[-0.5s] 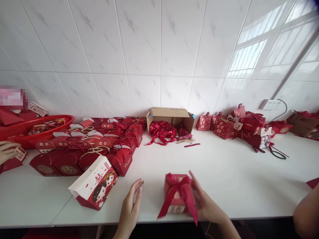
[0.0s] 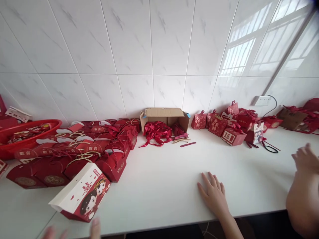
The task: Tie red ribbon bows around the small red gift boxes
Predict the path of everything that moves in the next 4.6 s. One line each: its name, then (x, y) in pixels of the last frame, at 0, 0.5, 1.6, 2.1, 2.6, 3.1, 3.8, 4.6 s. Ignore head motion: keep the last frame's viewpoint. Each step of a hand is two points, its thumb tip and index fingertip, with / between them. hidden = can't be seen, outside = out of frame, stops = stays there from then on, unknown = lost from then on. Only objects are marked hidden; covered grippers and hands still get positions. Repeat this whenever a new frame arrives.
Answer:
red and white cartoon couple gift box: (82, 194) hidden (159, 192) (161, 192) (162, 194) (162, 194) (157, 186) (156, 186)
short red handle strap: hidden hidden hidden hidden hidden (183, 138) (188, 133) (195, 175)
right hand: (199, 184)/(202, 175) (200, 184)/(203, 176) (170, 178)/(173, 162) (169, 177)/(168, 180) (186, 144)/(182, 149) (186, 136)/(188, 135) (191, 130)/(192, 129) (195, 158)/(192, 160)

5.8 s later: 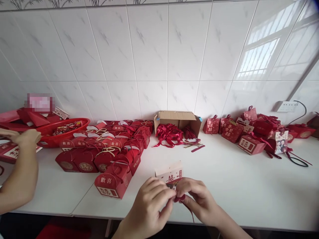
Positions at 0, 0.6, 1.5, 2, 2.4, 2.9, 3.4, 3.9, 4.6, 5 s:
red and white cartoon couple gift box: (169, 177) (169, 177) (169, 177) (171, 178) (170, 184) (171, 183) (175, 184) (173, 188) (174, 197) (175, 201)
short red handle strap: (183, 200) (181, 215) (186, 188) (175, 181) (172, 178) (170, 174) (173, 175) (165, 179) (164, 200) (164, 197)
left hand: (170, 198)/(176, 200) (172, 205)/(177, 215) (157, 184)/(147, 171) (166, 170)/(155, 157) (165, 172)/(166, 173) (167, 175)/(167, 174) unknown
right hand: (181, 198)/(178, 202) (180, 210)/(180, 223) (188, 189)/(187, 193) (175, 177)/(174, 178) (173, 178)/(173, 179) (175, 174)/(174, 171) (174, 175)/(180, 175) (176, 180)/(181, 179) (177, 203)/(182, 199) (176, 204)/(181, 200)

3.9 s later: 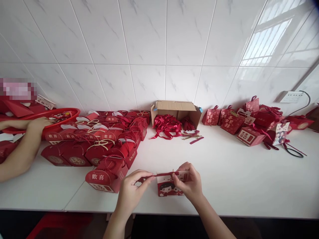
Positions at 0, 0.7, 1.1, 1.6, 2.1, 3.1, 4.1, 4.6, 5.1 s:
red and white cartoon couple gift box: (170, 184) (172, 201) (173, 207) (169, 211) (166, 196) (162, 200) (165, 198) (221, 147) (250, 131)
short red handle strap: (162, 175) (161, 205) (161, 201) (158, 205) (161, 223) (159, 221) (160, 183) (224, 134) (258, 120)
left hand: (153, 177)/(152, 175) (159, 196)/(165, 191) (167, 194)/(170, 191) (162, 200)/(166, 197) (162, 210)/(159, 201) (163, 208)/(155, 200) (161, 186)/(157, 177) (161, 191)/(154, 171) unknown
right hand: (174, 175)/(179, 174) (175, 203)/(181, 201) (174, 205)/(180, 203) (173, 207)/(178, 204) (176, 208)/(181, 213) (172, 212)/(177, 213) (169, 197)/(172, 172) (210, 168)/(226, 161) (211, 172)/(221, 166)

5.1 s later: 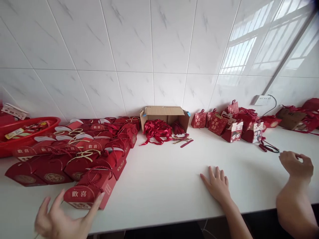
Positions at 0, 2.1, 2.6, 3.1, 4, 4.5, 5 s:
long red satin ribbon: hidden (171, 132) (178, 159) (153, 233) (141, 227) outside (226, 225)
right hand: (202, 175)/(211, 167) (175, 124)/(174, 127) (176, 152)/(176, 155) outside (206, 215)/(213, 236) unknown

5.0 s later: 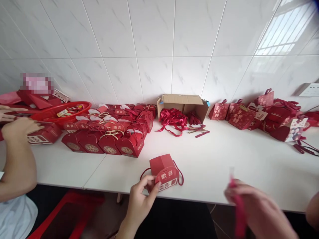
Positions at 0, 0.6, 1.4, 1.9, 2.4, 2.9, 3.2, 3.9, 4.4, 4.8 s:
red arched gift box with cord handles: (164, 173) (167, 174) (171, 177) (171, 178) (170, 178) (168, 178) stops
long red satin ribbon: (239, 209) (194, 182) (193, 182) (192, 182) (185, 180) (195, 159) (195, 176) (181, 186) stops
left hand: (160, 184)/(159, 184) (161, 178)/(165, 169) (171, 171)/(176, 162) (171, 169)/(175, 168) (165, 159)/(167, 162) (157, 177)/(154, 171) (154, 174)/(152, 170) (151, 174)/(148, 171) stops
right hand: (235, 195)/(225, 193) (190, 171)/(186, 182) (185, 167)/(182, 180) (188, 169)/(183, 182) (178, 163)/(176, 158) (214, 143)/(209, 149) (193, 148)/(192, 157) (165, 168)/(165, 177) (168, 171)/(169, 181) (167, 171)/(168, 181)

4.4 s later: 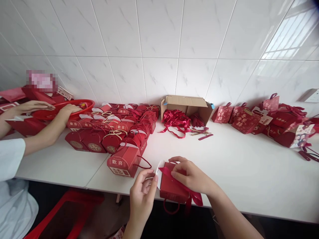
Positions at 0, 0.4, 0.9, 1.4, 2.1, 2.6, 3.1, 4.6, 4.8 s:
red arched gift box with cord handles: (174, 183) (174, 183) (174, 182) (175, 181) (175, 181) (175, 181) (178, 186) (190, 193) (190, 190)
long red satin ribbon: (188, 190) (189, 190) (187, 191) (165, 172) (174, 173) (192, 171) (199, 160) (209, 154) (208, 152)
left hand: (157, 176)/(154, 172) (158, 177)/(154, 172) (162, 182)/(160, 172) (133, 195)/(130, 189) (150, 178)/(154, 179) (145, 162)/(146, 161) (161, 151)/(162, 145) (170, 136)/(174, 131) (175, 136)/(176, 137)
right hand: (173, 173)/(174, 184) (173, 173)/(174, 184) (166, 171)/(170, 183) (203, 181)/(200, 188) (202, 184)/(198, 171) (207, 167)/(205, 164) (206, 151)/(201, 147) (215, 137)/(206, 136) (212, 136)/(205, 139)

